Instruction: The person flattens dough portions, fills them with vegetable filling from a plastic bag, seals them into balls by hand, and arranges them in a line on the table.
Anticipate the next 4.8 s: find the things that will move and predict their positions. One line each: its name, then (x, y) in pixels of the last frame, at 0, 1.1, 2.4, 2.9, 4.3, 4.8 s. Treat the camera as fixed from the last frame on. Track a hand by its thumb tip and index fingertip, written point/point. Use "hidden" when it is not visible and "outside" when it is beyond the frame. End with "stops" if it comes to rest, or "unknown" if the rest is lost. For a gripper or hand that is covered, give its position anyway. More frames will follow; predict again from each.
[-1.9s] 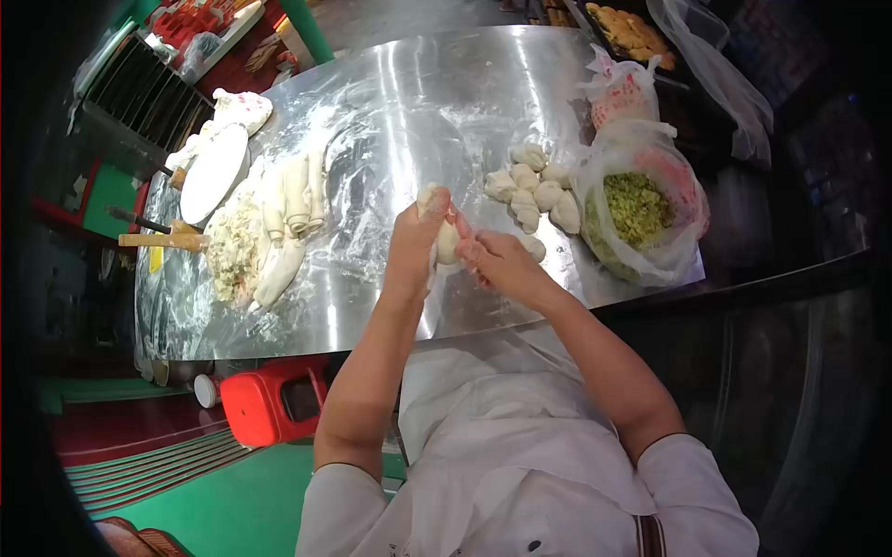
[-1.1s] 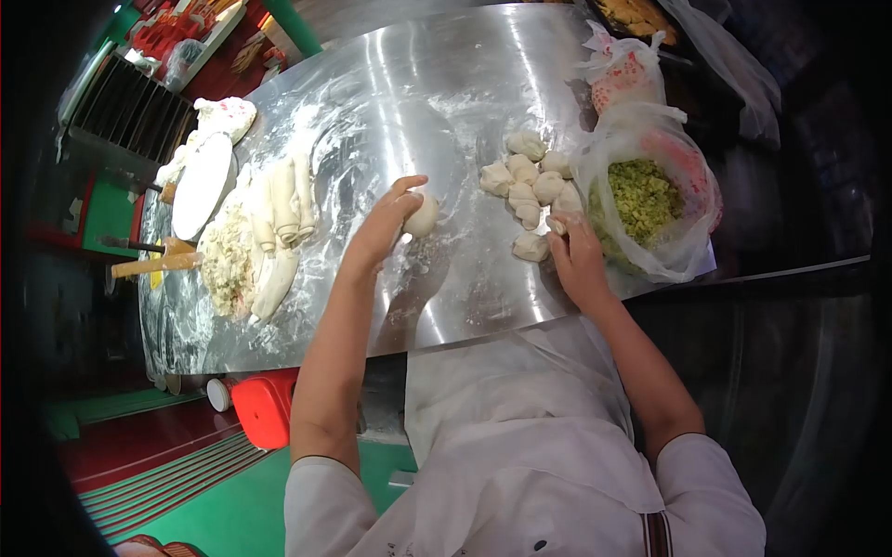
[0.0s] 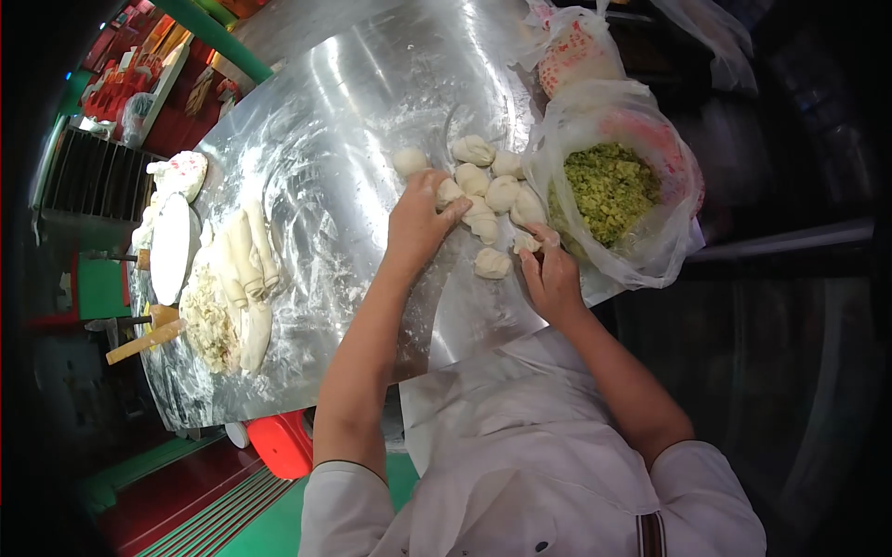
white dough ball: (449, 194) (409, 281) (417, 269) (551, 204) (596, 158) (608, 173)
left hand: (458, 196)/(445, 179) (415, 260)/(402, 224) (417, 270)/(427, 243) (578, 193)/(577, 177) (619, 160)/(610, 148) (617, 155)/(615, 142)
right hand: (525, 255)/(528, 232) (523, 257)/(524, 245) (519, 267)/(514, 257) (604, 200)/(617, 175) (638, 178)/(634, 155) (636, 176)/(636, 168)

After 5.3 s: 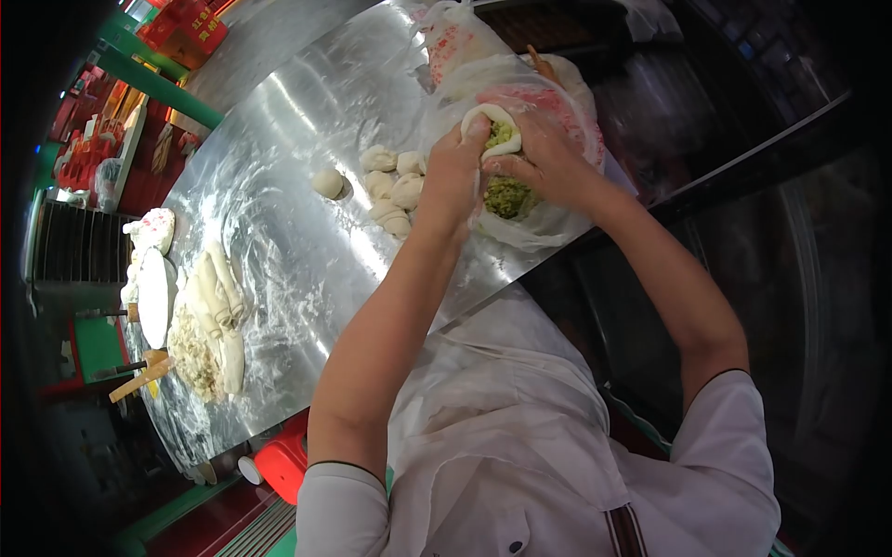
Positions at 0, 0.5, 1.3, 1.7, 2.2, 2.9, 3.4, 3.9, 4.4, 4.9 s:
white dough ball: (491, 132) (486, 136) (486, 144) (394, 196) (320, 240) (336, 285) (291, 202) (304, 201) stops
white dough ball: (406, 256) (406, 256) (406, 256) (406, 256) (406, 256) (406, 256) (406, 256) (406, 256) (401, 258) (358, 307)
small dough scrap: hidden hidden hidden hidden hidden hidden hidden hidden (429, 231) (406, 252)
left hand: (476, 117)/(499, 116) (490, 137)/(504, 129) (454, 114)/(497, 146) (330, 172)/(395, 140) (283, 222)/(325, 232) (309, 244)/(347, 256) (285, 181)/(294, 192) (287, 181)/(302, 185) (403, 264)/(390, 245) (350, 315)/(349, 297)
right hand: (484, 166)/(487, 110) (486, 150)/(479, 124) (473, 166)/(471, 134) (368, 141)/(371, 129) (333, 243)/(337, 258) (365, 235)/(364, 230) (330, 199)/(323, 176) (332, 201)/(326, 178) (419, 285)/(425, 261) (415, 257)/(410, 247)

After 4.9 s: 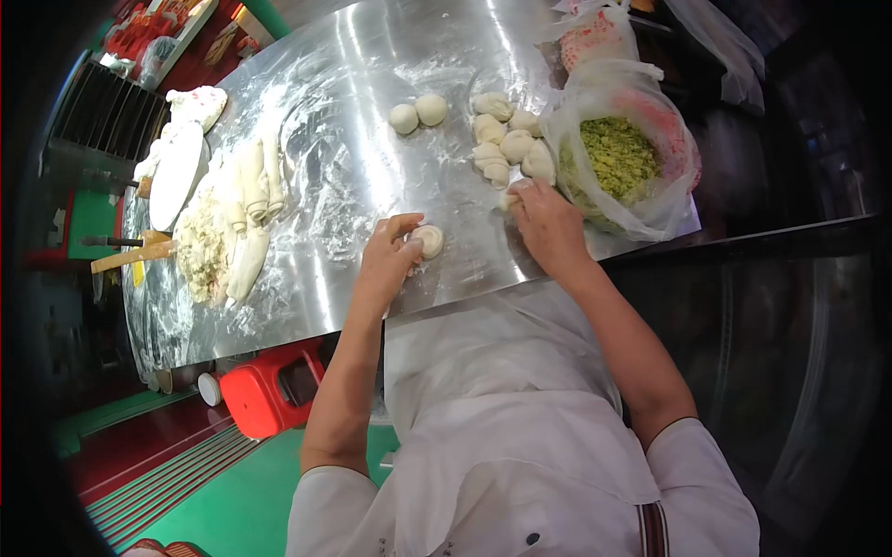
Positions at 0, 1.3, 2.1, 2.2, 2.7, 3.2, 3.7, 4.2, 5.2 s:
white dough ball: (426, 241) (426, 265) (605, 139) (609, 143) (619, 137) (618, 131) (637, 137) (655, 144) (644, 145)
left hand: (421, 245)/(421, 228) (430, 263)/(417, 234) (617, 119)/(613, 124) (623, 118)/(619, 124) (637, 137)/(632, 128) (622, 122)/(624, 109) (640, 117)/(646, 120) (654, 144)/(661, 137) (651, 99)/(663, 137)
right hand: (517, 208)/(514, 196) (605, 192)/(618, 165) (638, 171)/(636, 137) (641, 170)/(637, 135) (639, 151)/(641, 131) (630, 156)/(635, 122) (630, 161)/(645, 114) (654, 146)/(651, 115) (637, 133)/(637, 136)

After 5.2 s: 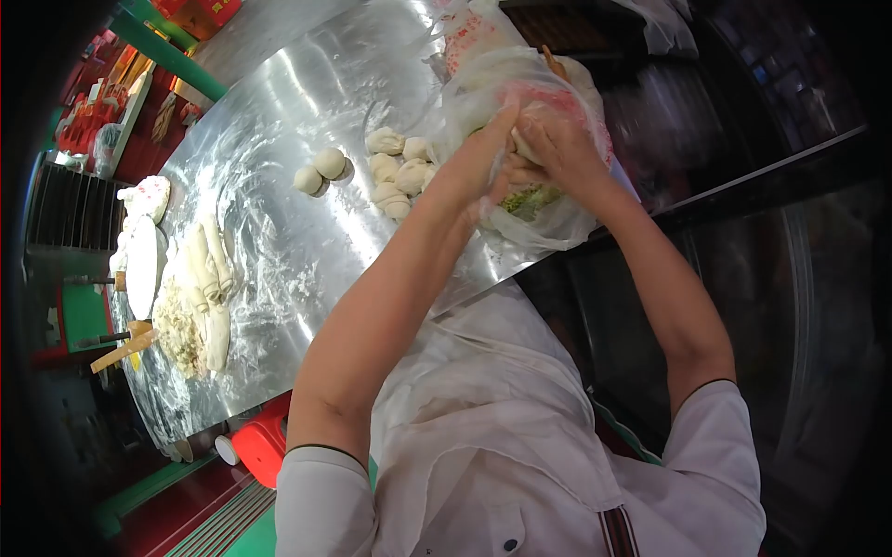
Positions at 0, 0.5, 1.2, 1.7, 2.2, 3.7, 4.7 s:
white dough ball: (521, 143) (419, 170) (318, 261) (311, 266) (286, 190) stops
white dough ball: (385, 141) (385, 141) (385, 141) (385, 141) (385, 141) (332, 288) hidden
left hand: (509, 92)/(544, 127) (365, 130)/(426, 113) (290, 213)/(335, 228) (286, 228)/(320, 235) (282, 165)/(284, 188) (335, 300)/(324, 277) (356, 222)/(342, 192)
right hand: (514, 131)/(521, 132) (411, 118)/(416, 91) (334, 235)/(351, 227) (338, 220)/(338, 211) (338, 193)/(336, 179) (402, 258)/(400, 250) (623, 117)/(620, 114)

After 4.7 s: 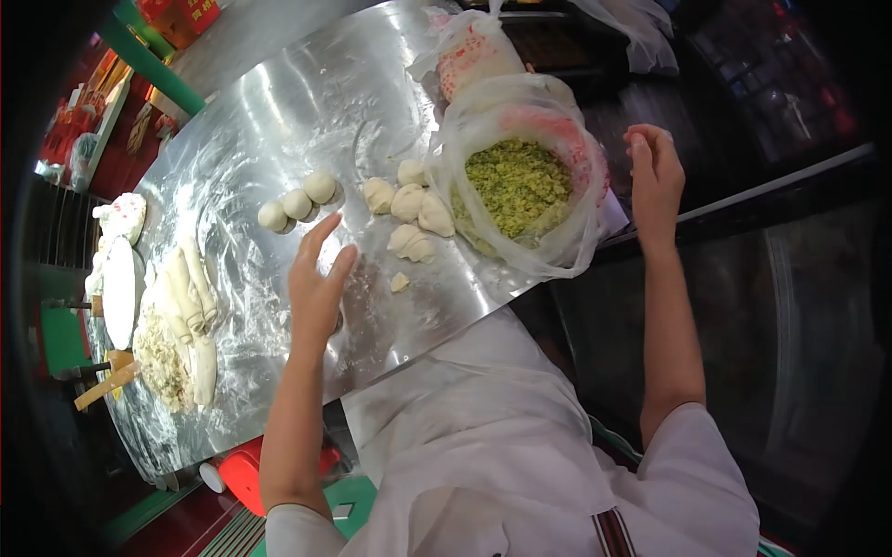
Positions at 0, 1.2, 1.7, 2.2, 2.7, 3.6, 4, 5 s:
white dough ball: hidden hidden (330, 314) (350, 273) (503, 164) (502, 161) (494, 165) (515, 159)
left hand: (358, 252)/(339, 219) (392, 175)/(391, 160) (336, 308)/(321, 280) (360, 270)/(352, 260) (511, 140)/(510, 143) (504, 153)/(502, 137) (503, 163)/(500, 142) (491, 132)/(516, 136)
right hand: (626, 147)/(621, 143) (501, 165)/(503, 156) (479, 206)/(465, 187) (484, 204)/(489, 197) (554, 182)/(543, 149) (531, 170)/(527, 161) (541, 166)/(536, 147) (533, 186)/(532, 142)

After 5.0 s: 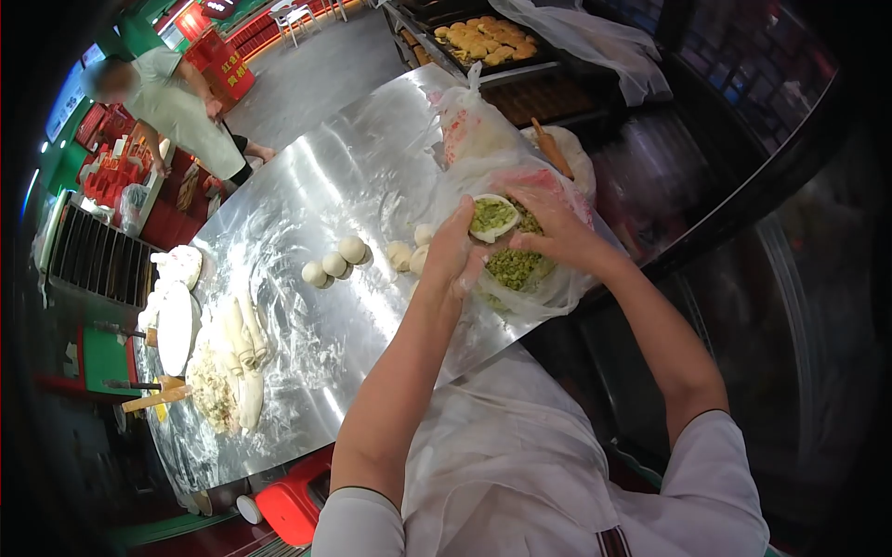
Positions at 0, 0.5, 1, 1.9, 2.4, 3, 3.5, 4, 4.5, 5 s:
white dough ball: (315, 273) (315, 273) (315, 273) (315, 273) (315, 273) (315, 273) (310, 275) (311, 277) (327, 255) (309, 279)
white dough ball: (492, 217) (446, 255) (378, 309) (333, 357) (346, 371) (288, 337) (289, 281) (290, 289) stops
left hand: (470, 198)/(495, 197) (447, 247)/(463, 247) (380, 293)/(400, 285) (306, 324)/(340, 296) (324, 325)/(363, 336) (278, 315)/(295, 312) (301, 277)/(297, 274) (310, 298)/(291, 267) (334, 272)/(325, 250) (386, 270)/(379, 243)
right hand: (513, 238)/(509, 200) (445, 269)/(437, 226) (378, 300)/(370, 285) (316, 328)/(320, 309) (342, 346)/(353, 340) (382, 309)/(378, 302) (317, 290)/(305, 268) (323, 287)/(309, 259) (344, 262)/(331, 244) (415, 341)/(407, 337)

